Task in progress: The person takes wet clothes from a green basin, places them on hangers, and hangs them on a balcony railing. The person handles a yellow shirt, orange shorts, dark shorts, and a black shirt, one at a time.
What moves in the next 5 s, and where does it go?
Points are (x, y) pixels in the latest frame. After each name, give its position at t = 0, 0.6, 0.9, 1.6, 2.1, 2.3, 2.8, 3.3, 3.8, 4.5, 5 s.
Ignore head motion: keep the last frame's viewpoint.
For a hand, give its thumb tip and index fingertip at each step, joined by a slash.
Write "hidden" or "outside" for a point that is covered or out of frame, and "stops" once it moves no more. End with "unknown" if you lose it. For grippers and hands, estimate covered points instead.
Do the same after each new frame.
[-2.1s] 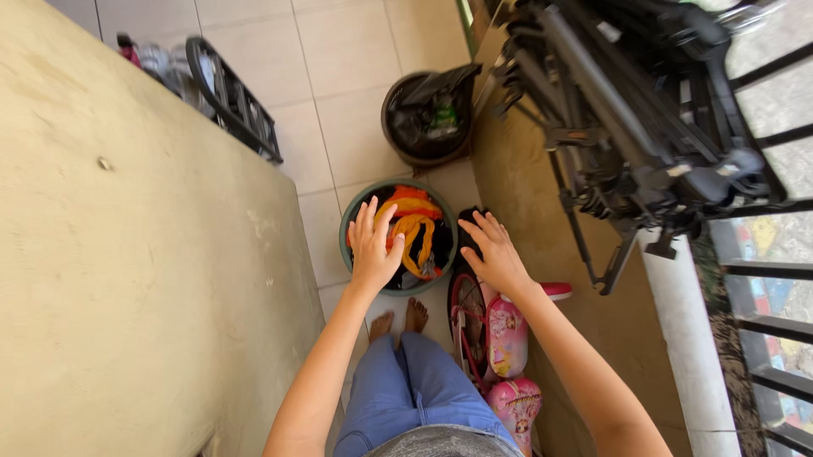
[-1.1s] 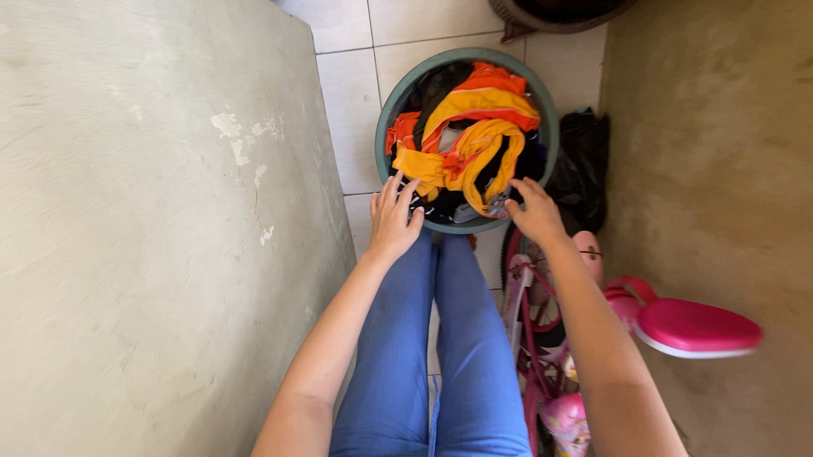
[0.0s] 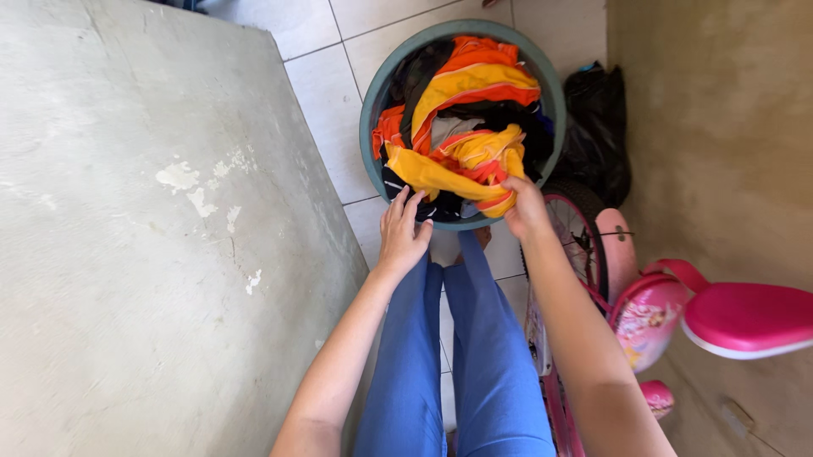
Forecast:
yellow shirt with orange trim: (473, 165) (498, 266) (526, 291) hidden hidden hidden hidden hidden hidden hidden hidden
left hand: (429, 224)/(421, 192) (449, 267)/(447, 213) (425, 277)/(442, 261) unknown
right hand: (505, 179)/(499, 162) (555, 278)/(516, 243) (676, 308)/(616, 252) unknown

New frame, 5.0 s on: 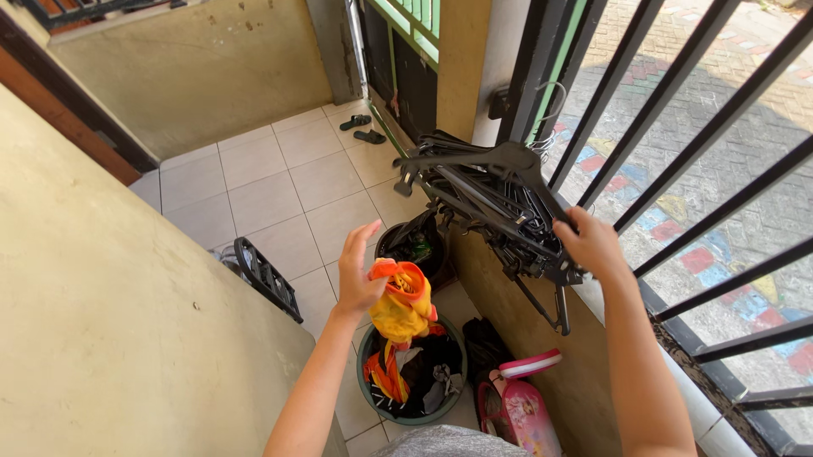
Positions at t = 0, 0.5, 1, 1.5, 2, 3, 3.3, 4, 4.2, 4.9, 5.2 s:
yellow shirt with orange trim: (403, 305) (418, 359) (401, 346) (355, 330) (404, 374) (321, 330) (315, 328) (299, 323) (298, 324) (330, 321) (328, 328)
black clip hanger: (511, 168) (415, 261) (388, 275) (386, 280) (385, 287) (442, 208) (457, 225) (425, 212) (408, 210) (362, 237) (354, 239)
left hand: (389, 262)/(379, 224) (440, 300)/(391, 219) (402, 289)/(374, 241) (376, 299)/(358, 267) (408, 314)/(377, 268) (328, 280)/(330, 273) (296, 259)/(309, 257) (291, 261)/(288, 270) (299, 257)/(286, 270) (328, 242)/(338, 221) (333, 256)/(335, 234)
right hand: (557, 226)/(562, 227) (476, 278)/(481, 287) (467, 292)/(477, 306) (464, 288)/(472, 290) (415, 276)/(402, 260) (480, 258)/(470, 271) (488, 266)/(479, 280) (488, 213)/(491, 218) (480, 205)/(489, 212) (431, 224)/(436, 225) (420, 238)/(418, 237)

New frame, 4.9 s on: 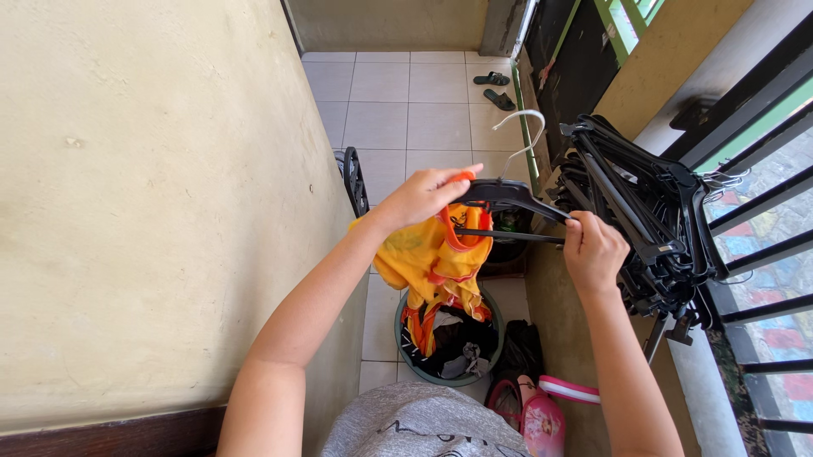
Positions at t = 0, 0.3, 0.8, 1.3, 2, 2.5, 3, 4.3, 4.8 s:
yellow shirt with orange trim: (432, 258) (426, 264) (428, 253) (452, 254) (468, 281) (471, 270) (487, 291) outside outside
black clip hanger: (495, 194) (492, 192) (449, 176) (419, 169) (457, 203) (459, 216) (508, 225) outside outside
left hand: (466, 184)/(480, 168) (463, 200)/(473, 179) (433, 188)/(437, 181) (399, 182)/(403, 184) (431, 206)/(440, 191) (436, 223)/(437, 217) (437, 220)/(424, 225) (664, 429)/(682, 410) outside
right hand: (571, 213)/(573, 216) (563, 220)/(562, 218) (500, 242)/(510, 240) (607, 236)/(603, 235) (565, 226)/(580, 242) (549, 238)/(545, 222) (575, 259)/(580, 267) outside outside

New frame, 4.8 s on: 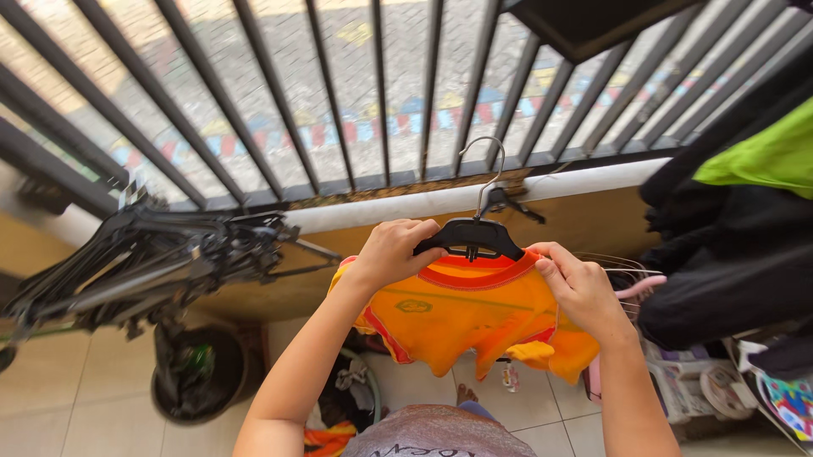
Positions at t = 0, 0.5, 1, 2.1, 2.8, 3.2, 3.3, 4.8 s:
yellow shirt with orange trim: (464, 311) (573, 283) (708, 262) outside outside stops
black clip hanger: (473, 235) (627, 203) outside hidden hidden hidden hidden hidden
left hand: (444, 253)/(434, 236) (560, 221)/(550, 199) (703, 147)/(699, 120) outside outside outside outside (357, 236)/(333, 199)
right hand: (538, 258)/(532, 249) (679, 257)/(670, 235) outside unknown

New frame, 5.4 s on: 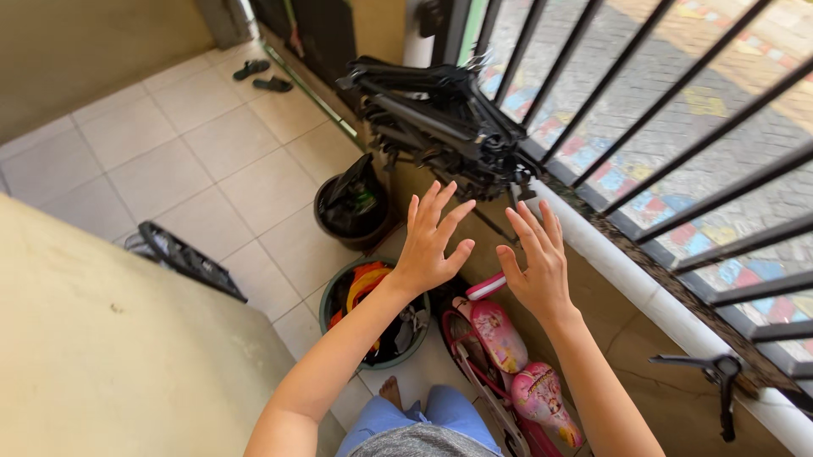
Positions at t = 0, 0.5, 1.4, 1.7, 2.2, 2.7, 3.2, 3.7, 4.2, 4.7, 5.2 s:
orange shorts with yellow stripe: (365, 284) (365, 284) (365, 284) (365, 284) (365, 284) (331, 255) (312, 227) (280, 210) (198, 162) (116, 162) (307, 213)
left hand: (473, 243)/(472, 203) (363, 239)/(352, 211) (326, 278)/(315, 264) (331, 285)/(322, 273) (340, 300)/(332, 289) (341, 300)/(334, 291) (342, 293)/(333, 282) (365, 293)/(344, 276) (345, 279)/(335, 259) (343, 237)/(343, 221) (300, 238)/(301, 237)
right hand: (500, 244)/(509, 212) (412, 235)/(406, 207) (386, 260)/(378, 247) (386, 271)/(379, 262) (378, 285)/(377, 271) (377, 289)/(379, 283) (361, 278)/(363, 273) (356, 269)/(358, 270) (345, 245)/(345, 233) (364, 236)/(346, 211) (436, 198)/(415, 182)

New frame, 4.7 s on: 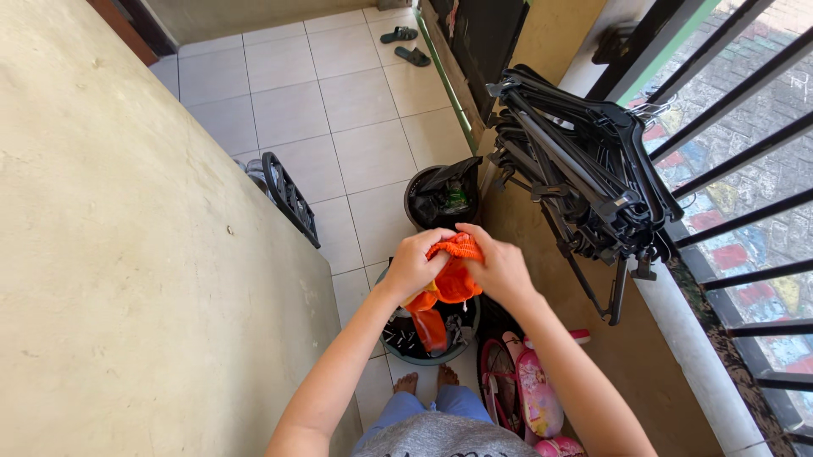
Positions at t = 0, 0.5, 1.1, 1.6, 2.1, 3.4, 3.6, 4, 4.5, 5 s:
orange shorts with yellow stripe: (445, 277) (487, 277) (535, 270) (537, 261) (544, 294) (406, 305) (439, 336) (463, 342) (479, 346) (437, 314)
black clip hanger: hidden hidden (617, 122) (628, 116) (594, 152) (489, 248) (464, 247) (465, 257) (467, 258) (446, 255)
left hand: (447, 250)/(454, 233) (401, 231)/(401, 229) (506, 209)/(499, 213) (487, 215)/(489, 207) (489, 244)/(506, 210) (393, 254)/(407, 210) (450, 281)/(478, 230) (447, 282)/(468, 231) (446, 288)/(460, 243) (422, 273)/(440, 225)
right hand: (469, 256)/(461, 223) (567, 245)/(548, 219) (609, 165)/(624, 149) (646, 166)/(651, 153) (617, 225)/(622, 223) (552, 270)/(553, 278) (519, 267)/(523, 269) (512, 260)/(508, 258) (482, 263)/(480, 226) (491, 263)/(494, 255)

